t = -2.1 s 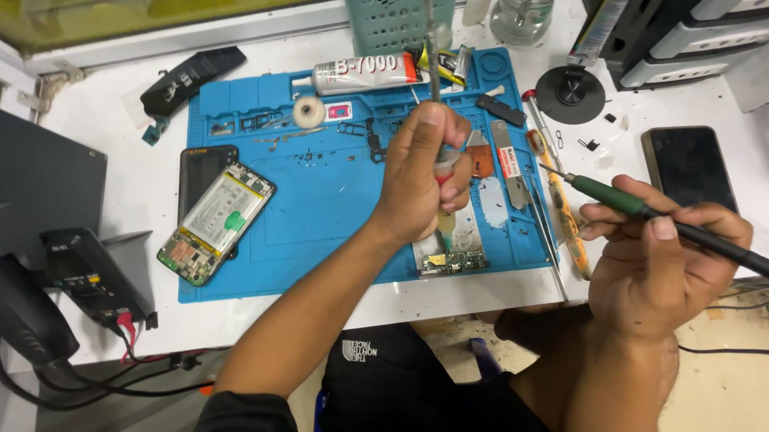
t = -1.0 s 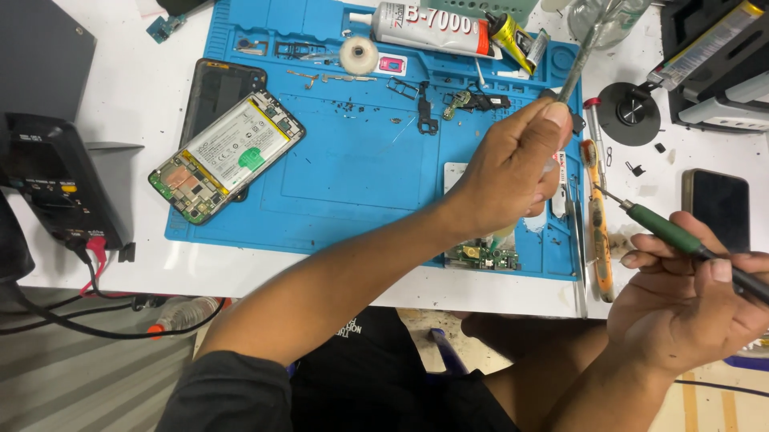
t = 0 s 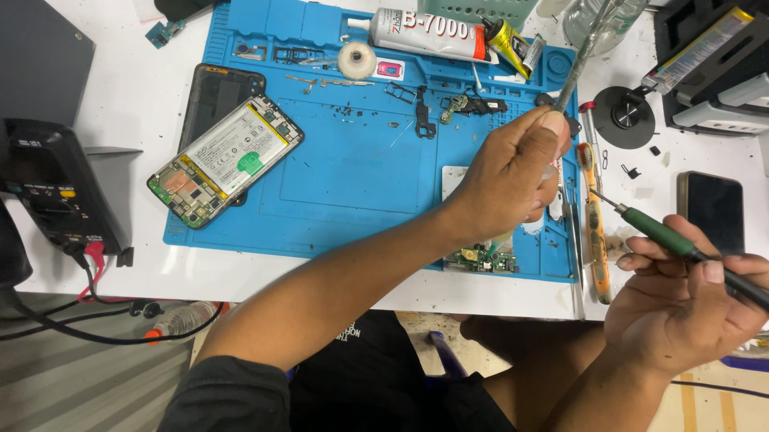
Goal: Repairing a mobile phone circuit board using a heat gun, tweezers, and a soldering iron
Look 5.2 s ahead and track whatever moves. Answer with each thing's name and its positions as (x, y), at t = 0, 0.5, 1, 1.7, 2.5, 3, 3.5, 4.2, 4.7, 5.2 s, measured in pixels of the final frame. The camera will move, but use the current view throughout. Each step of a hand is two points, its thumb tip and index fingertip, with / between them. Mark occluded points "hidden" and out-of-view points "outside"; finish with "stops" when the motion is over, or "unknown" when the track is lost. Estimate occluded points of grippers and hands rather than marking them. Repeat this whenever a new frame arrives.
green and black soldering iron: (688, 251) (688, 251) (687, 250) (710, 255) (749, 270) outside (760, 272) (755, 267) (701, 278) (700, 292)
flux syringe with metal rod plunger: (550, 128) (552, 130) (554, 130) (542, 125) outside outside outside outside stops
left hand: (556, 125)/(547, 157) (554, 132)/(550, 160) (559, 129)/(553, 161) (565, 101)/(573, 141) outside outside outside outside (484, 125)/(478, 121) (469, 141)/(465, 139)
right hand: (709, 262)/(729, 261) (708, 264)/(728, 262) (706, 261)/(726, 258) (721, 263)/(743, 263) (762, 277)/outside outside (767, 280)/outside (763, 276)/outside (699, 273)/(726, 276) (687, 298)/(703, 281)

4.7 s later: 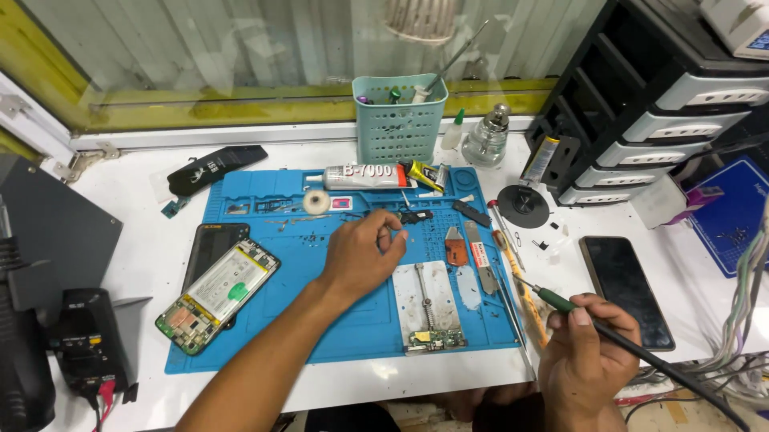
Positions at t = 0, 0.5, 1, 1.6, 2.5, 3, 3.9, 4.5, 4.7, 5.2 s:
green and black soldering iron: (583, 317) (566, 326) (556, 331) (535, 342) (613, 383) (601, 369) (603, 384) (611, 386) (587, 387) (581, 318)
left hand: (402, 233)/(397, 231) (395, 245)/(392, 245) (397, 247)/(394, 244) (398, 249)/(396, 245) outside outside outside outside outside (403, 273)/(388, 290)
right hand: (580, 313)/(598, 311) (560, 333)/(565, 317) (531, 328)/(550, 321) (517, 338)/(533, 335) (602, 375)/(626, 376) (590, 365)/(614, 365) (589, 375)/(608, 375) (594, 380)/(611, 380) (561, 372)/(583, 371) (556, 332)/(594, 306)

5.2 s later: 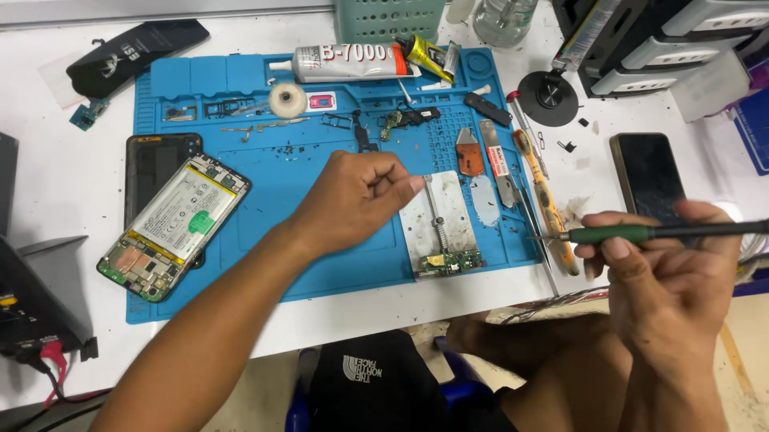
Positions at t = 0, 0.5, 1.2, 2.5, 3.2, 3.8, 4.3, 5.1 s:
green and black soldering iron: (651, 232) (539, 204) (537, 191) (544, 203) stops
left hand: (421, 187)/(401, 209) (392, 192)/(377, 204) (399, 196)/(380, 207) stops
right hand: (613, 249)/(672, 217) (510, 231)/(527, 179) (500, 230)/(512, 181) (508, 234)/(529, 205) stops

